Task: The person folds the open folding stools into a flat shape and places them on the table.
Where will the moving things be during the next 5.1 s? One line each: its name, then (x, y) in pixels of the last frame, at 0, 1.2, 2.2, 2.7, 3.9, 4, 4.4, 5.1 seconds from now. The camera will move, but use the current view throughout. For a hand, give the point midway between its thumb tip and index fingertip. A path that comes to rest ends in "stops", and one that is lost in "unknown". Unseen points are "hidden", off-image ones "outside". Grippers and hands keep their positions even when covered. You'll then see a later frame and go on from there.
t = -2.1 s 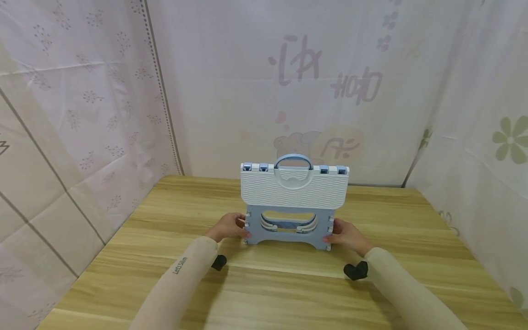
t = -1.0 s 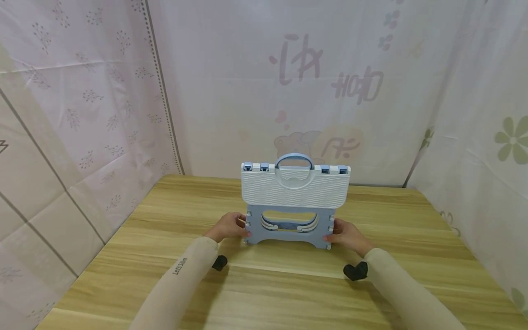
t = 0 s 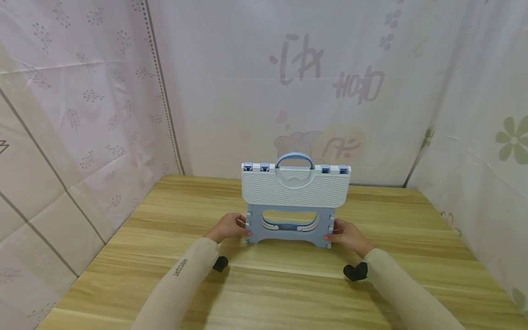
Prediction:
left hand: (258, 230) (257, 231) (266, 224) (264, 217) stops

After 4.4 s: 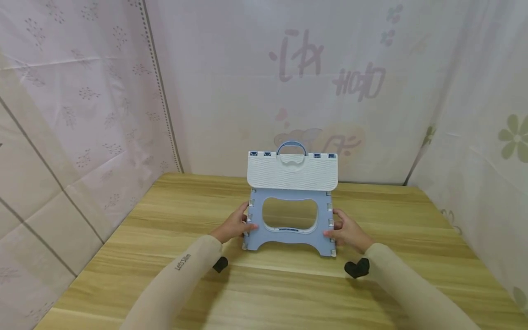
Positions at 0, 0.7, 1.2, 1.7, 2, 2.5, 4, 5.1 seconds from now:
blue and white folding stool: (291, 201) (291, 203) (289, 205) (289, 207) (289, 211) (289, 212) (288, 224) (288, 228)
left hand: (265, 213) (266, 215) (265, 217) (266, 219) (267, 224) (267, 223) (265, 238) (265, 242)
right hand: (333, 222) (333, 223) (331, 225) (331, 226) (332, 229) (332, 229) (331, 240) (331, 245)

